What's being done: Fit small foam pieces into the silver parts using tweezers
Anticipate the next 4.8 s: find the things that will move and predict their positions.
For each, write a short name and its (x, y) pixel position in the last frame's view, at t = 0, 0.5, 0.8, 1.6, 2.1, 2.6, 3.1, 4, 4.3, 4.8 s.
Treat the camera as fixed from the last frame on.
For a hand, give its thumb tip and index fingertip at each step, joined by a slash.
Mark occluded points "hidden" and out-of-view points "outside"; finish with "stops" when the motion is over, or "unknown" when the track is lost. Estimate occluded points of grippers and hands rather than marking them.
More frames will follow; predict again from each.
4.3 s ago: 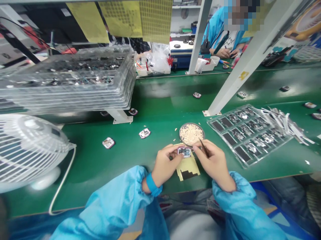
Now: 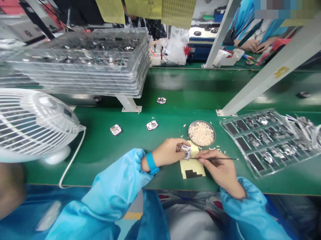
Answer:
black tweezers: (215, 159) (292, 158) (275, 156) (212, 160) (210, 178) (211, 152) (213, 149) (209, 147) (209, 147) (207, 142)
silver casing: (186, 152) (188, 151) (189, 152) (192, 150) (191, 148) (195, 151) (196, 151) (196, 152) (196, 152) (193, 152)
small circuit board: (267, 158) (267, 158) (267, 157) (192, 174) (194, 175) (197, 152) (198, 152) (198, 153) (197, 153) (195, 153)
left hand: (184, 154)/(191, 148) (196, 152)/(194, 148) (198, 149)/(194, 149) (197, 154)/(197, 144) (194, 152)/(195, 143) (197, 160)/(200, 144) (199, 159)/(201, 144) (202, 159)/(203, 147) (198, 157)/(203, 146) (195, 154)/(198, 148)
right hand: (200, 159)/(202, 158) (278, 155)/(280, 157) (263, 156)/(265, 150) (204, 162)/(202, 163) (198, 179)/(198, 175) (201, 155)/(201, 160) (204, 153)/(203, 160) (198, 154)/(200, 148) (196, 152)/(198, 152) (200, 146)/(200, 147)

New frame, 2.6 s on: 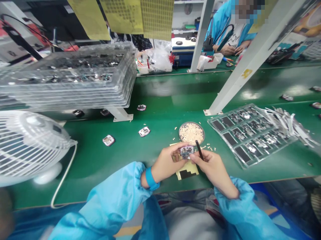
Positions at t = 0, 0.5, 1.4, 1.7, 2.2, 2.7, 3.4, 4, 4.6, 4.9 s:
black tweezers: (200, 151) (201, 148) (198, 147) (198, 146) (196, 142) (196, 152) (215, 137) (232, 150) (203, 160) (202, 160)
silver casing: (187, 152) (188, 152) (188, 152) (188, 153) (186, 153) (185, 151) (167, 124) (155, 106) stops
silver casing: hidden hidden (213, 95) (213, 95) (213, 95) (213, 95) (213, 95) (215, 93) (185, 158) (182, 161)
left hand: (187, 160)/(190, 145) (189, 159)/(190, 145) (191, 158)/(192, 147) (188, 157)/(192, 146) (186, 155)/(188, 149) (184, 154)/(188, 148) (167, 105)/(164, 98) (214, 97)/(210, 95) (188, 154)/(186, 152) (182, 157)/(186, 154)
right hand: (190, 155)/(192, 160) (193, 153)/(195, 159) (188, 154)/(191, 148) (186, 153)/(189, 152) (190, 147)/(190, 148) (189, 153)/(187, 151) (211, 142)/(209, 144) (220, 150)/(216, 150) (195, 166)/(193, 163) (194, 166)/(193, 164)

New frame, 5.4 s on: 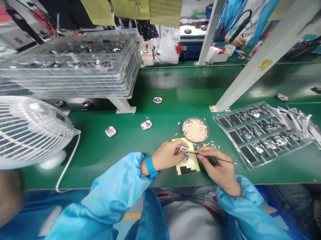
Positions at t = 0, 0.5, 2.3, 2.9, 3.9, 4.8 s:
black tweezers: (212, 157) (210, 158) (296, 146) (275, 149) (206, 152) (205, 151)
silver casing: (184, 154) (184, 153) (188, 153) (190, 157) (195, 153) (195, 153)
small circuit board: (269, 145) (269, 145) (269, 145) (271, 149) (194, 152) (194, 153)
left hand: (182, 154)/(188, 149) (183, 153)/(187, 150) (191, 156)/(189, 149) (195, 157)/(191, 154) (188, 161)/(195, 145) (192, 159)/(196, 145)
right hand: (200, 157)/(200, 155) (199, 158)/(199, 155) (276, 147)/(270, 148) (260, 149)/(267, 152) (196, 155)/(198, 163) (197, 153)/(199, 163)

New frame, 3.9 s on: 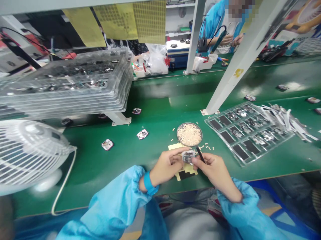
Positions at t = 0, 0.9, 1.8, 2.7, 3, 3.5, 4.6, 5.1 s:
black tweezers: (200, 155) (200, 154) (198, 150) (195, 154) (194, 149) (214, 138) (200, 161) (207, 153)
silver casing: (189, 157) (189, 157) (188, 155) (182, 154) (182, 149) (150, 112) stops
silver casing: (142, 134) (142, 134) (142, 134) (142, 134) (142, 134) hidden (177, 155) (178, 154)
left hand: (185, 165)/(190, 150) (188, 163)/(191, 149) (187, 159)/(190, 152) (184, 156)/(188, 152) (181, 150)/(186, 144) (162, 118)/(157, 110) (181, 154)/(182, 151) (179, 153)/(181, 148)
right hand: (191, 159)/(194, 166) (192, 157)/(196, 166) (186, 156)/(190, 156) (190, 155)/(188, 154) (188, 150)/(188, 151) (208, 143)/(205, 144) (191, 166)/(190, 164) (194, 157)/(195, 156)

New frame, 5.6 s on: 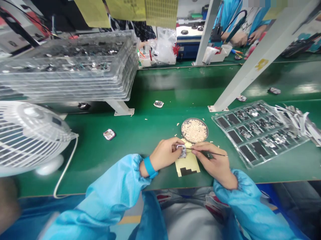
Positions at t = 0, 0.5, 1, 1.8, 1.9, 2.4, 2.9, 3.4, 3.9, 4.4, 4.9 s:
black tweezers: (208, 152) (211, 154) (208, 153) (210, 153) (212, 153) (266, 135) (258, 134) (219, 159) (215, 154) (215, 152) (212, 151)
silver casing: (182, 151) (182, 151) (182, 151) (182, 150) (183, 150) (193, 147) (212, 152) (212, 151) (212, 151) (214, 151) (219, 154)
small circuit board: (245, 133) (245, 133) (245, 133) (245, 133) (245, 133) (245, 133) (250, 134) (205, 154) (203, 151) (203, 151) hidden
left hand: (180, 149)/(184, 146) (179, 150)/(184, 146) (180, 150)/(184, 145) (182, 149)/(183, 144) (182, 149)/(184, 144) (191, 145)/(187, 142) (199, 147)/(202, 146) (200, 158)/(203, 145) (203, 161)/(203, 145) (203, 157)/(205, 144) (207, 157)/(208, 149)
right hand: (195, 152)/(195, 150) (197, 155)/(197, 152) (195, 155)/(195, 151) (198, 154)/(198, 153) (199, 156)/(199, 155) (257, 135)/(256, 134) (248, 134)/(252, 133) (207, 160)/(205, 165) (206, 153)/(206, 164) (206, 152)/(207, 163) (201, 153)/(201, 149)

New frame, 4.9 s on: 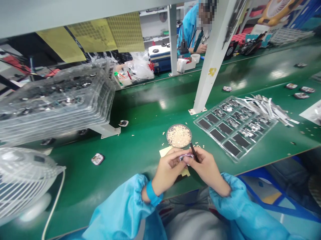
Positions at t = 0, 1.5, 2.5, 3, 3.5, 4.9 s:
black tweezers: (194, 153) (189, 131) (188, 150) (188, 159) (196, 151) (193, 157)
silver casing: (186, 157) (163, 131) (133, 118) stops
silver casing: (97, 159) (97, 159) (112, 157) (166, 158) (170, 159) (169, 159)
left hand: (188, 161)/(189, 152) (163, 130)/(163, 126) (123, 157)/(118, 150) (173, 154)/(173, 149) (172, 158)/(175, 152) (174, 159)/(175, 153)
right hand: (184, 158)/(185, 153) (185, 135)/(183, 136) unknown

